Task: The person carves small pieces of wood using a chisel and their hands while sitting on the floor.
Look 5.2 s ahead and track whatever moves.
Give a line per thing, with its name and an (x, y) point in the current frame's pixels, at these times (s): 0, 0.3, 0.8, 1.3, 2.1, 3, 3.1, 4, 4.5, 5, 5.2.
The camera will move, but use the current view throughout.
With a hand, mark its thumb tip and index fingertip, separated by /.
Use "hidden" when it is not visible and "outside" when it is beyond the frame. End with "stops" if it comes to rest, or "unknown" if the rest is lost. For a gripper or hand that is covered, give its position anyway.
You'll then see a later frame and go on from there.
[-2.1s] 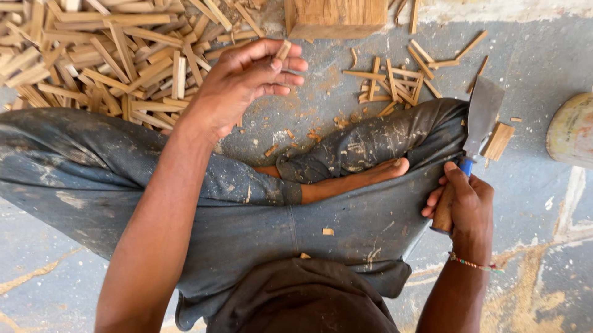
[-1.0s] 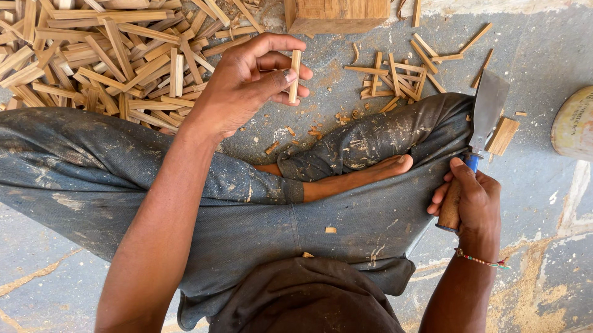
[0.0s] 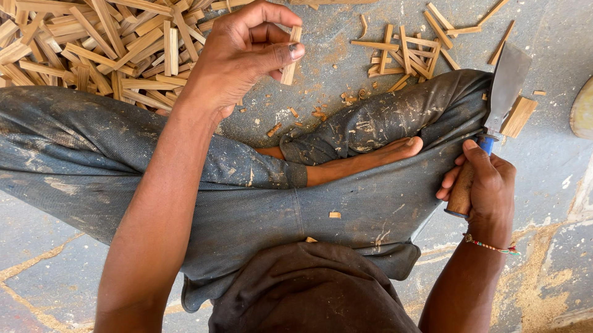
wide-blade chisel with wooden handle and blue collar: (490, 133) (490, 133) (489, 132) (483, 134) (456, 137) (326, 75) (327, 76) (315, 33) (423, 100) (395, 105) (380, 100)
small wooden stick: (292, 56) (299, 46) (291, 35) outside outside outside outside hidden hidden outside outside
left hand: (299, 53)/(298, 26) (300, 62)/(302, 35) (286, 34)/(281, 8) outside outside (308, 82)/(321, 54) (310, 85)/(321, 55) (295, 28)/outside outside outside outside

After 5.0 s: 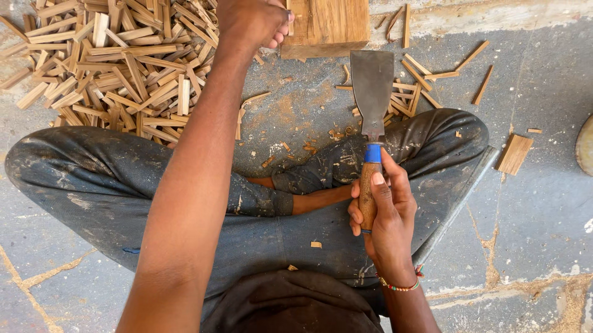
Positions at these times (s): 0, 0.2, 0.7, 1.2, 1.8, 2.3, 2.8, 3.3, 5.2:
wide-blade chisel with wooden handle and blue collar: (373, 140) (358, 135) (311, 116) (305, 101) (317, 129) (312, 108) (300, 77) (449, 167) (446, 155)
left hand: (287, 11)/(284, 18) (283, 1)/(281, 11) (293, 127)/(304, 98) (282, 99)/(305, 81) (301, 129)/(318, 105) (293, 114)/(310, 89) (279, 75)/(294, 54) (297, 18)/(287, 14) unknown
right hand: (378, 175)/(378, 149) (366, 170)/(364, 144) (327, 148)/(322, 127) (316, 125)/(311, 111) (330, 159)/(325, 139) (324, 135)/(316, 119) (314, 104)/(309, 88) (445, 199)/(451, 173) (443, 187)/(446, 165)

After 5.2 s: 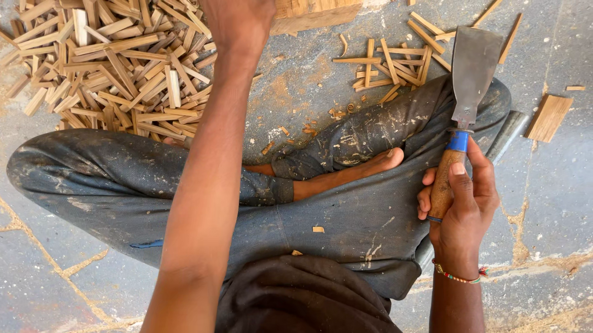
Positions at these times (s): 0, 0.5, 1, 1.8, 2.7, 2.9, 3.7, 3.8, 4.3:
wide-blade chisel with wooden handle and blue collar: (461, 127) (461, 126) (417, 126) (299, 91) (466, 138) (460, 125) (462, 122) stops
small wooden stick: hidden hidden hidden hidden hidden hidden (290, 65) (291, 78) (307, 105)
right hand: (458, 163)/(462, 137) (458, 164)/(464, 139) (418, 169)/(421, 135) (311, 126)/(308, 102) (461, 171)/(467, 142) (454, 166)/(463, 139) (459, 161)/(465, 134) (460, 160)/(465, 134) (463, 158)/(469, 133)

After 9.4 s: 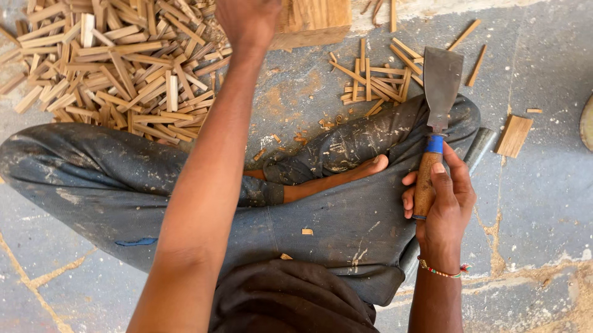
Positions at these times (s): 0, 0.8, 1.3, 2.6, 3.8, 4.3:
wide-blade chisel with wooden handle and blue collar: (436, 131) (301, 116) (289, 105) (292, 65) (296, 66) (383, 106)
left hand: outside (274, 127)/(281, 89) (275, 114)/(286, 86) (274, 68)/(292, 40) (270, 70)/(293, 46) (271, 43)/(269, 28)
right hand: (438, 165)/(438, 143) (312, 154)/(315, 121) (297, 140)/(300, 113) (299, 94)/(300, 74) (304, 96)/(302, 80) (386, 148)/(389, 116)

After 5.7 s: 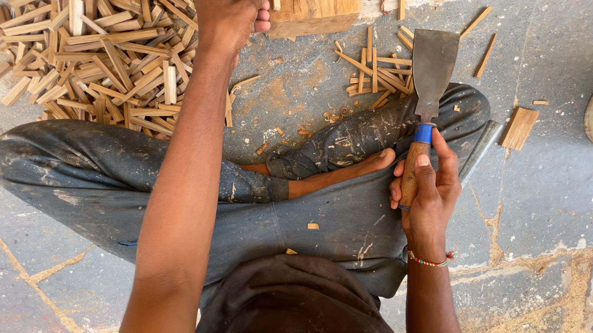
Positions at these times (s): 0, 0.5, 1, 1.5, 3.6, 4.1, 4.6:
wide-blade chisel with wooden handle and blue collar: (425, 121) (425, 120) (424, 121) (424, 120) (347, 117) (308, 102) (299, 90)
small wooden stick: (276, 5) (278, 5) (286, 8) (297, 11) hidden hidden hidden
left hand: outside outside outside (294, 18)/(295, 9) unknown
right hand: (423, 156)/(432, 129) (423, 156)/(431, 129) (422, 156)/(432, 129) (421, 156)/(431, 129) (355, 159)/(361, 125) (323, 138)/(320, 109) (314, 125)/(310, 100)

